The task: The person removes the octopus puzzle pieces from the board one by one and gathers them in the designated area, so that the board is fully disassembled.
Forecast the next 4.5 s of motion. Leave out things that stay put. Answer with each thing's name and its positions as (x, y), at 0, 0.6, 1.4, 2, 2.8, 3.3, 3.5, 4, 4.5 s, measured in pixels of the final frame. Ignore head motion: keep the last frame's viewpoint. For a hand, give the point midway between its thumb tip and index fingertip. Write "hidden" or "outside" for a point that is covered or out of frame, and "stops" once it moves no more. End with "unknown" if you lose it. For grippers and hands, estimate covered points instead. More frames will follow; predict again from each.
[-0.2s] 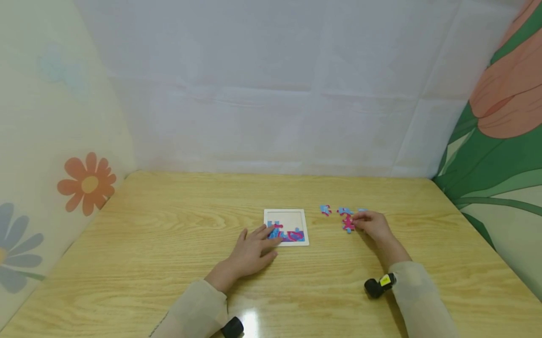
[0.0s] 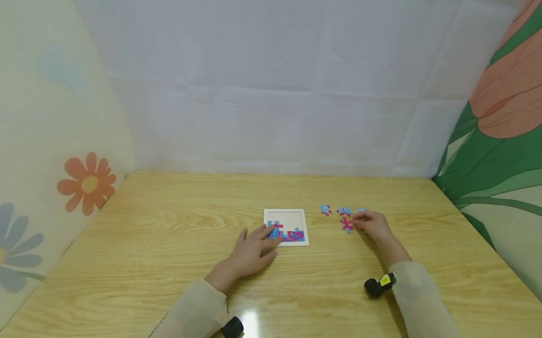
right hand: (335, 218) (338, 214) (323, 207) (283, 210) (266, 218) (264, 221) stops

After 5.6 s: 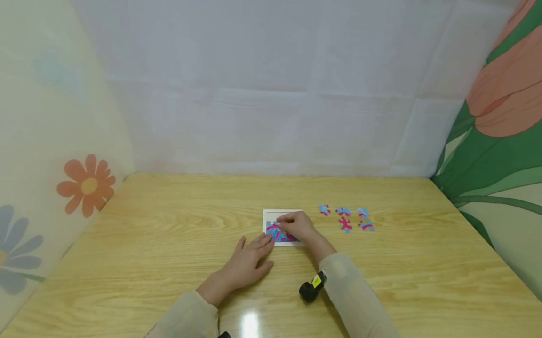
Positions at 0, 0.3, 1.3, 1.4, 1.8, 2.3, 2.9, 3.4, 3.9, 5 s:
blue puzzle piece with pink stripe: (274, 226) (273, 227) (274, 225) (274, 225) (274, 225) (275, 224) (279, 219) (299, 212) (317, 211) (331, 215)
right hand: (260, 221) (260, 222) (260, 221) (260, 221) (261, 221) (262, 220) (267, 214) (287, 207) (304, 205) (318, 211)

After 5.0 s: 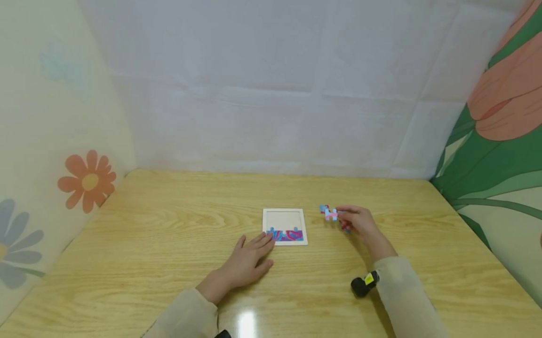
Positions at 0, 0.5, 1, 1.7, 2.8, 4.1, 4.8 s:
right hand: (319, 211) (318, 214) (317, 215) (317, 217) (317, 216) (308, 212) (289, 221)

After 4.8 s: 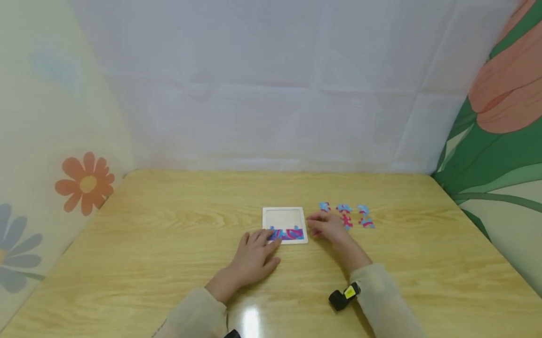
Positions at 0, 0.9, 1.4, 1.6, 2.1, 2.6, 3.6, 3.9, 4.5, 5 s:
purple and blue corner puzzle piece: (296, 234) (296, 234) (296, 233) (296, 233) (297, 232) (297, 231) (300, 231) (304, 228) (314, 224) (332, 224)
right hand: (289, 220) (283, 229) (282, 232) (282, 232) (283, 231) (283, 228) (286, 226) (290, 224) (299, 220) (317, 220)

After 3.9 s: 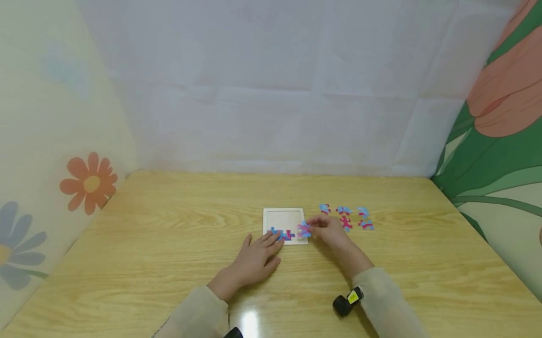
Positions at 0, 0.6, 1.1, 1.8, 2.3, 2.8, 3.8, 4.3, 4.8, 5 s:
purple and blue corner puzzle piece: (304, 229) (313, 225) (332, 225) (357, 228) (370, 231) (375, 234) (374, 238) stops
right hand: (290, 225) (299, 221) (317, 221) (340, 223) (353, 227) (359, 230) stops

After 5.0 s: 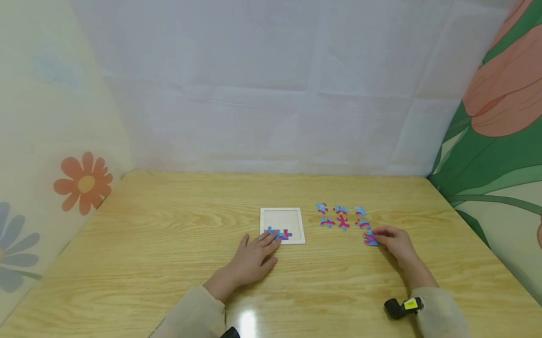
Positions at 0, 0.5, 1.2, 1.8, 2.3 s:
right hand: (355, 232) (355, 231) (355, 230) (340, 218) unknown

